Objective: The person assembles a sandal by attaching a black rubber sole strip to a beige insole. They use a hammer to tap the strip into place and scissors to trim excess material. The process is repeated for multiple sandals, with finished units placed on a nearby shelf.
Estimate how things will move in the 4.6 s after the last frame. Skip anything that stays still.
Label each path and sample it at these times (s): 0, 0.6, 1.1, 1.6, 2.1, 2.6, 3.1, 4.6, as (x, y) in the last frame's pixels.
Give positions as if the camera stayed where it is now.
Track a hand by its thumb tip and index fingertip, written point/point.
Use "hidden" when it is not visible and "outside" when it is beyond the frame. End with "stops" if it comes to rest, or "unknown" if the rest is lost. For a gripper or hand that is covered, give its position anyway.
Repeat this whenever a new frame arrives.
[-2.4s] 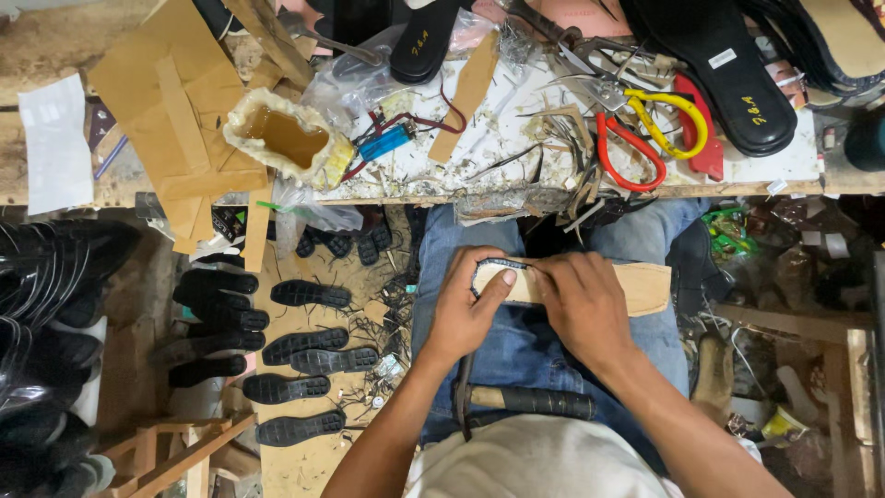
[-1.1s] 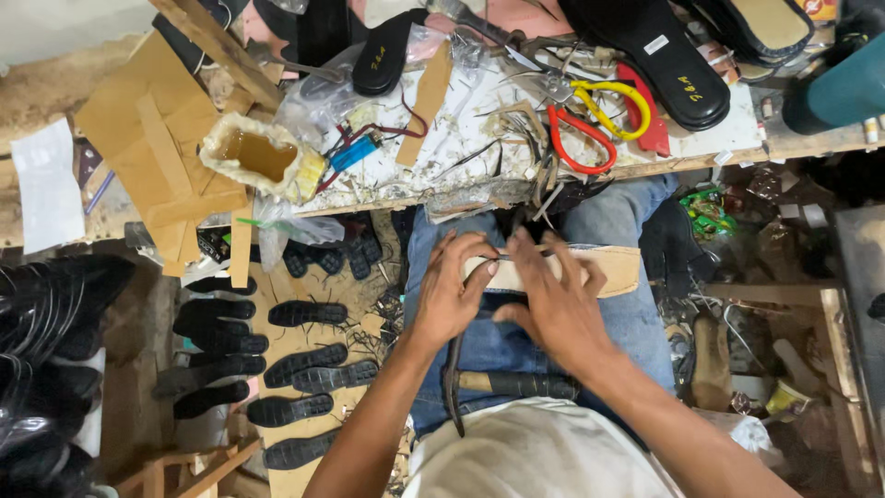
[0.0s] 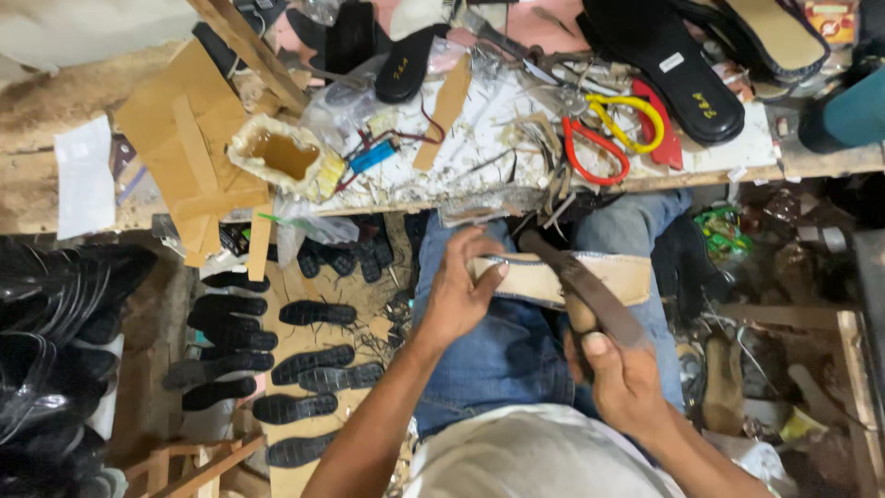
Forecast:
wooden shoe last with black-edged insole: (556, 279) (569, 276) (561, 271) (563, 229) (424, 260) (444, 261) (458, 272) (544, 261)
hammer with black-wrapped handle: (584, 315) (546, 291) (516, 376) stops
left hand: (501, 269)/(478, 229) (499, 264)/(486, 227) (551, 285)/(571, 248) (564, 279)/(551, 201) (352, 218)/(431, 201) (377, 219)/(455, 209) (392, 225)/(474, 222) (594, 298)/(607, 232)
right hand: (592, 335)/(570, 293) (560, 316)/(552, 285) (617, 277)/(638, 248) (694, 169)/(690, 159) (513, 85)/(514, 63) (490, 91)/(490, 76) (490, 82)/(457, 57) (636, 261)/(625, 256)

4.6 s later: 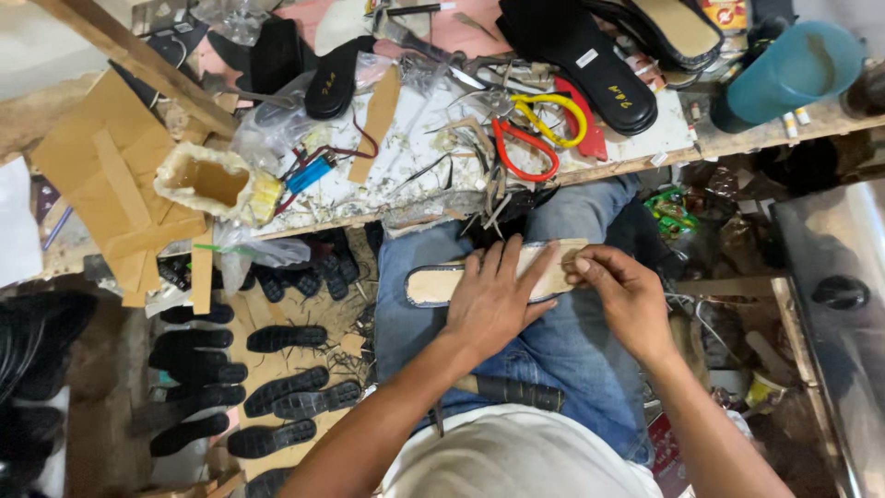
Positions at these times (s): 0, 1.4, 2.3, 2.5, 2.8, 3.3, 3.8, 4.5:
hammer with black-wrapped handle: (487, 389) (664, 322) (615, 300) (620, 304) (634, 304) (704, 309) (686, 326) (558, 399)
left hand: (550, 305)/(552, 240) (565, 302)/(537, 229) (558, 275)/(562, 251) (567, 271)/(565, 261) (567, 266)/(562, 257) (567, 268)/(546, 236) (569, 302)/(557, 233) (543, 301)/(546, 228)
right hand: (584, 264)/(575, 260) (660, 356)/(654, 301) (604, 325)/(632, 282) (606, 327)/(631, 283) (618, 328)/(643, 281) (664, 325)/(682, 282) (653, 326)/(688, 278) (569, 421)/(558, 374)

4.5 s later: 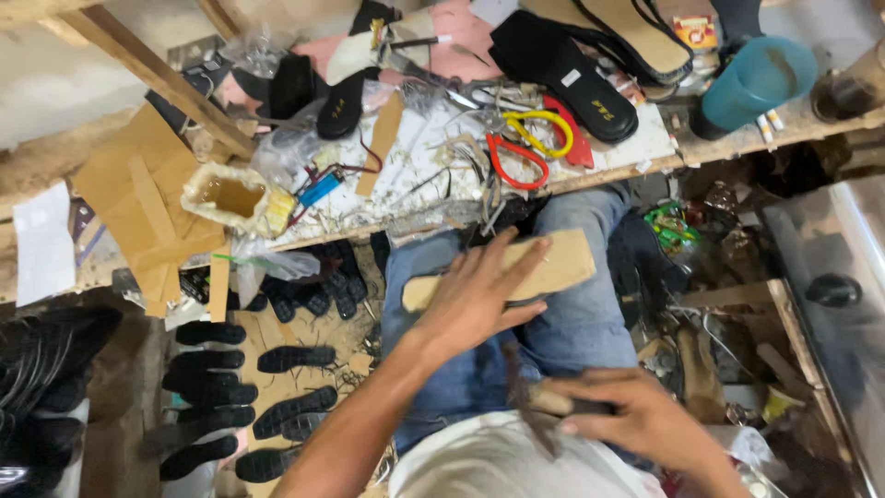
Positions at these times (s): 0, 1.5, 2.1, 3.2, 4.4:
wooden shoe last with black-edged insole: (505, 273) (380, 305) (417, 300) (418, 309) (419, 341)
hammer with black-wrapped handle: (556, 400) (459, 381) stops
scissors with red and yellow handles: (514, 136) (518, 123) (483, 295) (496, 280) (550, 236)
left hand: (538, 306)/(537, 236) (365, 261)/(369, 244) (391, 234)/(396, 216) (430, 262)/(434, 237) (419, 258)/(432, 225)
right hand: (566, 421)/(556, 376) (534, 144)/(535, 115) (488, 361)/(485, 269) (499, 314)/(494, 262) (522, 247)/(513, 252)

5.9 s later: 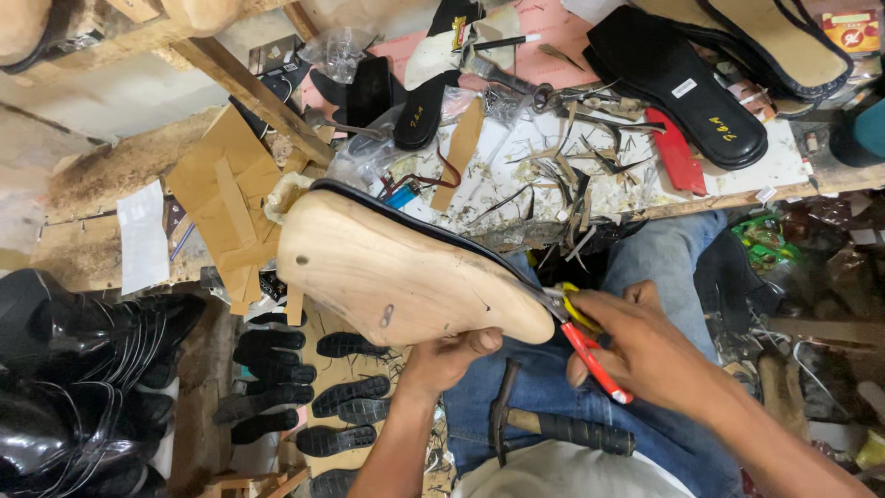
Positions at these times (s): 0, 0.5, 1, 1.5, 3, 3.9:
wooden shoe last with black-edged insole: (408, 270) (415, 270) (480, 252) (503, 249) outside outside
scissors with red and yellow handles: (578, 329) (569, 325) (596, 153) (603, 160) stops
left hand: (488, 337)/(485, 320) (487, 342)/(483, 311) (519, 338)/(487, 259) (316, 308)/(358, 231) outside outside
right hand: (580, 351)/(565, 308) (568, 347)/(560, 321) (562, 208)/(579, 145) (574, 327)/(536, 263) (544, 316)/(529, 282) (536, 346)/(519, 311)

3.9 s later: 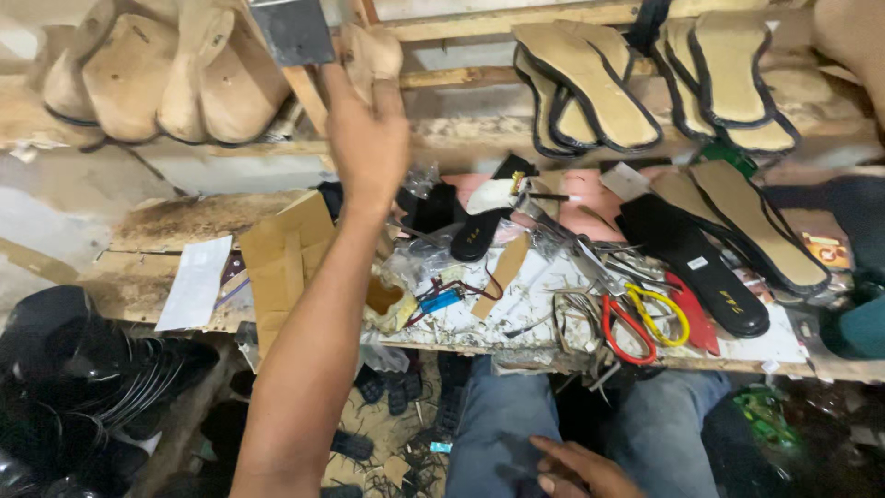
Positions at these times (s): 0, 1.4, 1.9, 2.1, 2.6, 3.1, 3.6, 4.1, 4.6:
bare wooden shoe last marked 8: (371, 66) (603, 494) (605, 493) (605, 489) (606, 495) (607, 493) (608, 490) (604, 486) (577, 470)
pile of black and beige insoles: (722, 242) (730, 234) (739, 228) (745, 225) (740, 245) (727, 251) (715, 250) stops
stack of beige insoles with black edging: (722, 80) (722, 80) (722, 80) (722, 80) (722, 80) (722, 80) (722, 80) (724, 130) (808, 105)
left hand: (377, 73)/(325, 36) (544, 432)/(545, 410) (557, 429)/(557, 412) (569, 426)/(570, 407) (571, 434)/(572, 417) (560, 435)/(562, 419) (564, 426)/(565, 410) (550, 430)/(553, 416) (536, 356)/(531, 324)
right hand: (544, 480)/(530, 438) (705, 316)/(746, 267) (715, 297)/(738, 269) (746, 282)/(746, 272) (746, 291)/(758, 272) (758, 270)/(795, 225) (735, 197)/(785, 146) (709, 221)/(702, 177) (793, 197)/(804, 142)

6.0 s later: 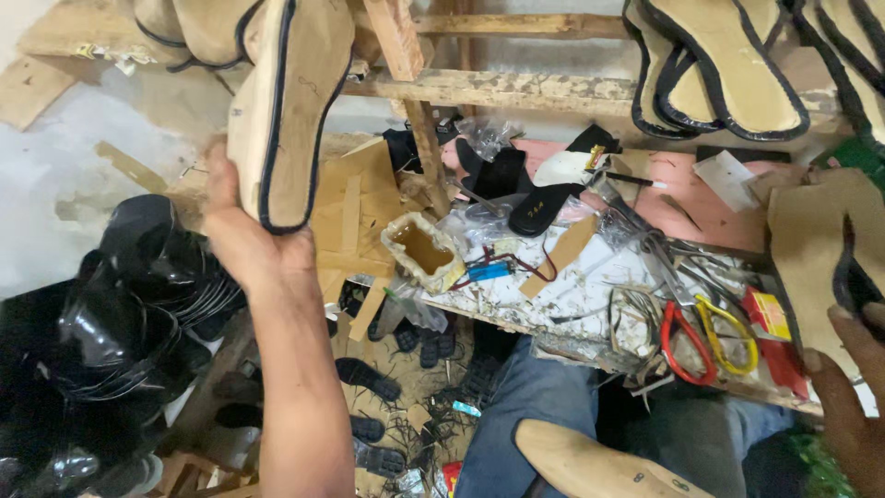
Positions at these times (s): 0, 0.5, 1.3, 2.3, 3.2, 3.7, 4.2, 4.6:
wooden shoe last with black-edged insole: (288, 111) (312, 137) (474, 39) stops
wooden shoe last with black-edged insole: (256, 30) (256, 30) (310, 31) (317, 24) (346, 35) stops
wooden shoe last with black-edged insole: (210, 28) (210, 28) (210, 28) (210, 28) (211, 21) (259, 19) (259, 26) (211, 24)
left hand: (211, 155)/(229, 125) (236, 199)/(234, 167) (308, 22)/(216, 14) (336, 91)/(332, 62) outside outside outside (274, 46)/(264, 22)
right hand: (811, 360)/(841, 330) (795, 359)/(824, 334) (764, 392)/(776, 357) (734, 394)/(740, 350) (693, 396)/(697, 355) (705, 411)/(713, 372) (701, 411)/(703, 365) (678, 412)/(680, 361)

